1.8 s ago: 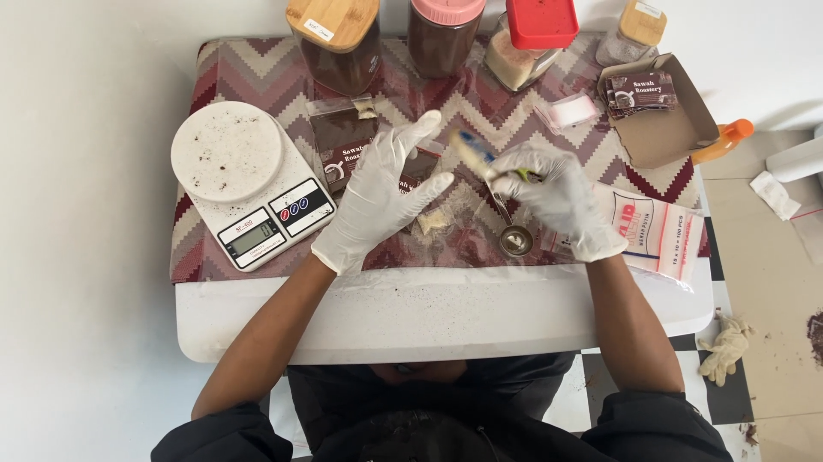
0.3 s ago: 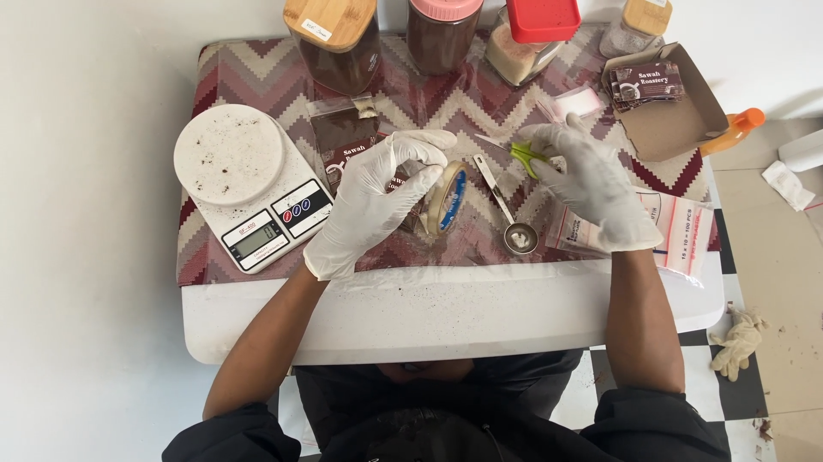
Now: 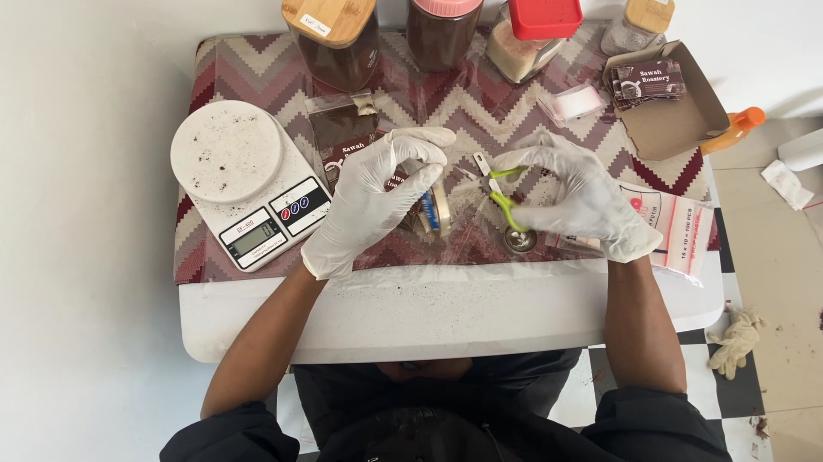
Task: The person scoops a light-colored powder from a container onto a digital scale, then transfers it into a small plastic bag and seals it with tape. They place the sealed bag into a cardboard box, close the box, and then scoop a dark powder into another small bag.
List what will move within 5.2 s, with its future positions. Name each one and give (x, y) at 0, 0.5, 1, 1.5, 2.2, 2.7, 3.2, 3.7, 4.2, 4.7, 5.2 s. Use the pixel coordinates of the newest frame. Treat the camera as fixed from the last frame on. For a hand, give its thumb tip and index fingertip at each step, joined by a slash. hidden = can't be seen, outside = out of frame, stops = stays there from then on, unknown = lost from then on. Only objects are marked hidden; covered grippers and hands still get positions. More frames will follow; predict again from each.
roll of clear tape: (436, 205) (436, 215) (446, 193) (450, 153) (453, 167) (510, 143) stops
green-handled scissors: (496, 190) (487, 197) (518, 155) stops
small sachet of light powder: (423, 223) (423, 223) (423, 223) (423, 223) (423, 223) (423, 223) (418, 220) (434, 181) (436, 191) (442, 192) (434, 194)
left hand: (446, 168)/(447, 159) (454, 173)/(454, 168) (432, 155)/(434, 150) (459, 174)/(462, 165) (417, 147)/(424, 142) (385, 128)/(394, 121) (393, 133)/(402, 127) (416, 139)/(416, 133) (433, 155)/(433, 149) (449, 181)/(442, 180) (449, 185)/(442, 185)
right hand: (501, 209)/(496, 167) (503, 209)/(493, 186) (536, 163)/(531, 148) (457, 177)/(445, 174) (481, 178)/(490, 197) (489, 168)/(498, 151) (433, 222)/(448, 209) (475, 174)/(477, 172) (452, 188)/(446, 190) (444, 200)/(437, 188) (441, 204)/(436, 191)

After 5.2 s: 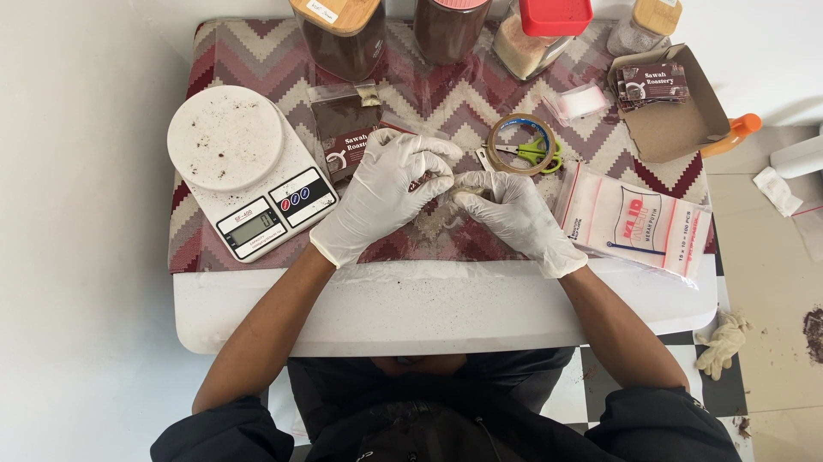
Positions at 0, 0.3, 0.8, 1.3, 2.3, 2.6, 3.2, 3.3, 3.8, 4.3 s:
small sachet of light powder: (455, 187) (454, 189) (470, 182) (466, 186) (465, 182) (478, 172) (478, 180) (477, 180) (471, 184) (465, 193)
labeled zip bag of dark coffee: (414, 180) (414, 180) (414, 180) (414, 180) (429, 186) (465, 185) (466, 186) (467, 186) (464, 188) (460, 197)
left hand: (457, 180)/(449, 179) (457, 185)/(451, 182) (393, 132)/(371, 107) (402, 143)/(380, 110) (417, 140)/(415, 136) (442, 154)/(442, 137) (445, 158)/(446, 131) (445, 157)/(448, 131) (469, 170)/(456, 146) (470, 186)/(458, 145)
right hand: (446, 199)/(442, 186) (445, 198)/(446, 190) (466, 168)/(470, 159) (457, 172)/(461, 160) (471, 168)/(477, 160) (483, 162)/(493, 153) (479, 170)/(504, 158) (483, 174)/(508, 156) (470, 182)/(498, 158) (473, 200)/(487, 164)

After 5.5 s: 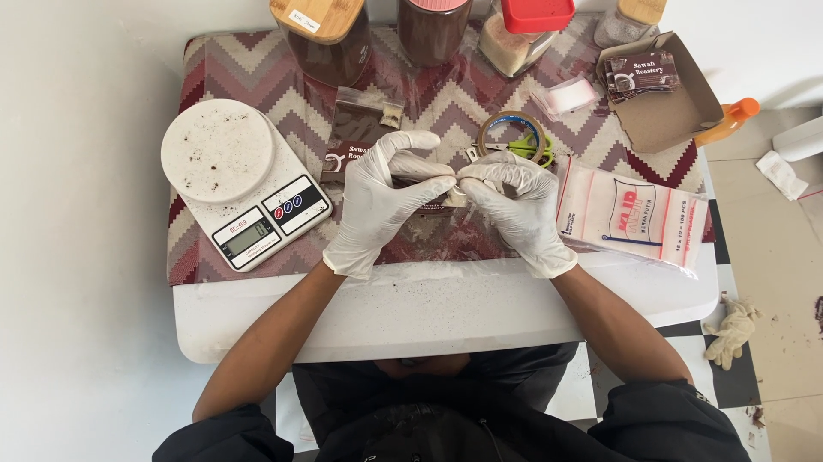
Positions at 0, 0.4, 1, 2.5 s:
small sachet of light powder: (455, 195) (506, 164) (504, 158) (372, 111)
labeled zip bag of dark coffee: (431, 199) (469, 180) (469, 181) (352, 141)
left hand: (456, 185)/(439, 140) (464, 210)/(457, 172) (466, 189)/(462, 157) (342, 134)/(310, 99)
right hand: (456, 182)/(463, 172) (503, 136)/(505, 141) (496, 130)/(494, 135) (484, 154)/(481, 145)

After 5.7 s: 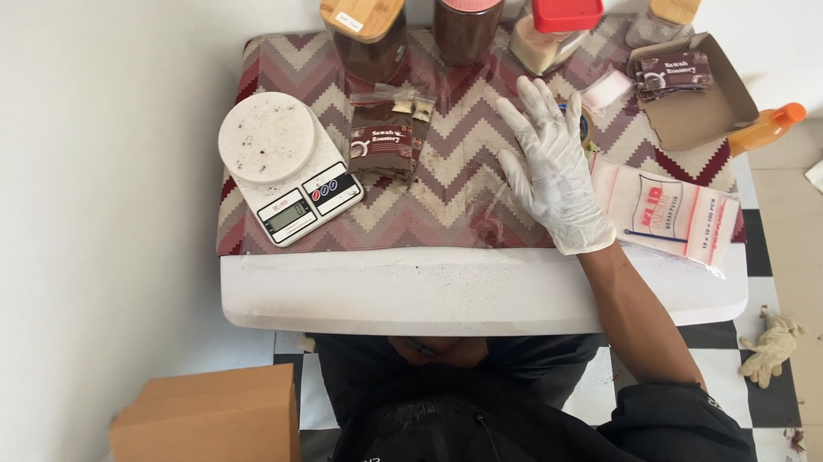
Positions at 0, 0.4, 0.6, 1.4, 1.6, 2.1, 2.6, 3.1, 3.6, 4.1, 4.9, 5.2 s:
small sachet of light powder: (403, 104) (403, 104) (403, 104) (403, 104) (403, 104) (403, 104) (403, 104) (403, 104) (403, 102) (403, 100) (444, 82) (489, 122)
labeled zip bag of dark coffee: (382, 133) (382, 133) (382, 133) (382, 133) (382, 133) (382, 133) (382, 133) (382, 133) (382, 133) (384, 129) (433, 121) (471, 153)
brown cardboard box with hinged lid: (208, 417) (273, 251) (433, 192) (464, 161) (454, 199) (436, 256) (486, 154) (492, 182) (496, 174) (495, 174) (481, 158) (481, 158)
left hand: (141, 455)/(103, 422) (283, 322)/(211, 268) (409, 234)/(388, 180) (428, 174)/(427, 131) (426, 179)/(430, 124) (446, 184)/(461, 163) (405, 190)/(400, 91) (451, 239)/(426, 107) (432, 198)/(408, 99) (380, 127)/(339, 83) (406, 136)/(381, 93) (457, 171)/(433, 127)
right hand: (500, 145)/(497, 102) (520, 133)/(505, 129) (533, 160)/(516, 113) (578, 132)/(520, 106) (502, 193)/(485, 119) (489, 277)/(453, 216) (499, 189)/(537, 121) (536, 141)/(560, 102) (561, 104)/(597, 102) (533, 132)/(535, 106) (518, 150)/(511, 121) (489, 173)/(489, 130)

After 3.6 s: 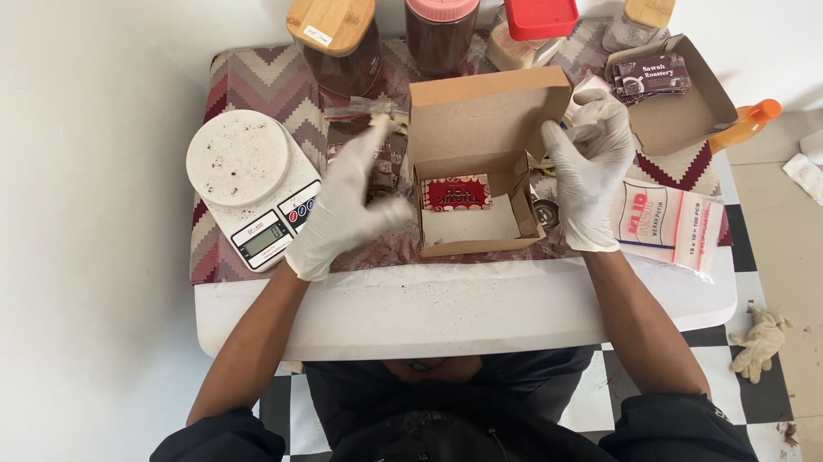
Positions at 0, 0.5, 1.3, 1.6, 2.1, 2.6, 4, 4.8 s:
small sachet of light powder: (381, 117) (381, 115) (419, 100) (469, 138) (479, 192) (467, 175) hidden hidden
labeled zip bag of dark coffee: (350, 139) (360, 149) (405, 152) (448, 184) (443, 203) (426, 190) stops
labeled zip bag of dark coffee: (396, 154) (396, 154) (396, 154) (396, 154) (396, 154) (396, 154) (458, 182) (470, 184)
brown cardboard box with hinged lid: (478, 193) (478, 194) (460, 184) stops
left hand: (413, 220)/(384, 117) (358, 144)/(312, 100) (382, 158)/(354, 114) (438, 191)/(411, 146) (436, 200)/(421, 148) (392, 165)/(371, 116) (467, 212)/(422, 151) (464, 213)/(435, 160)
right hand: (542, 118)/(578, 114) (515, 146)/(515, 121) (500, 168)/(491, 137) (471, 191)/(469, 146) (469, 179)/(467, 169) (475, 189)/(477, 140) (485, 170)/(485, 155) (496, 159)/(507, 129)

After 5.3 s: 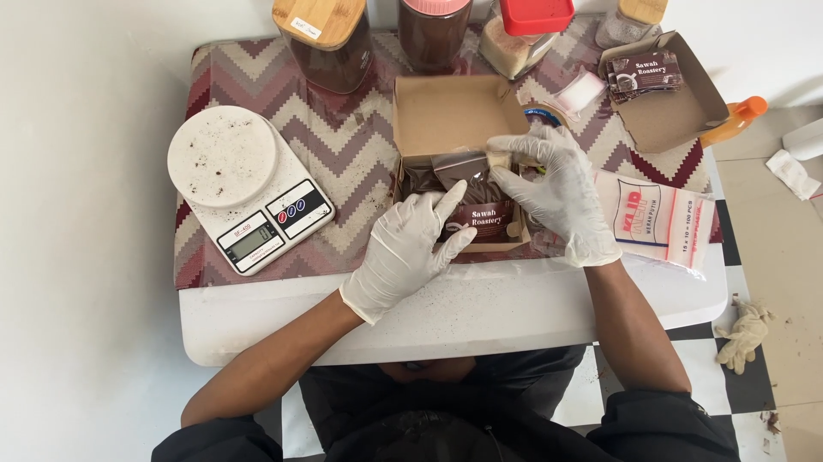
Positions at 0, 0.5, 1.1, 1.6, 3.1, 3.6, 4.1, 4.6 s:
brown cardboard box with hinged lid: (460, 182) (460, 182) (449, 187) (430, 192) (396, 153) (118, 58) (148, 72) (173, 70)
left hand: (469, 236)/(465, 188) (478, 256)/(465, 214) (387, 158)/(370, 103) (350, 195)/(385, 151) (345, 150)/(313, 91) (82, 79)/(97, 72) (89, 75)/(108, 61) (135, 79)/(155, 86)
right hand: (491, 171)/(491, 141) (532, 127)/(543, 112) (518, 124)/(511, 116) (502, 157)/(491, 146) (487, 158)/(490, 110) (505, 141)/(494, 125) (516, 140)/(502, 126) (578, 96)/(573, 97)

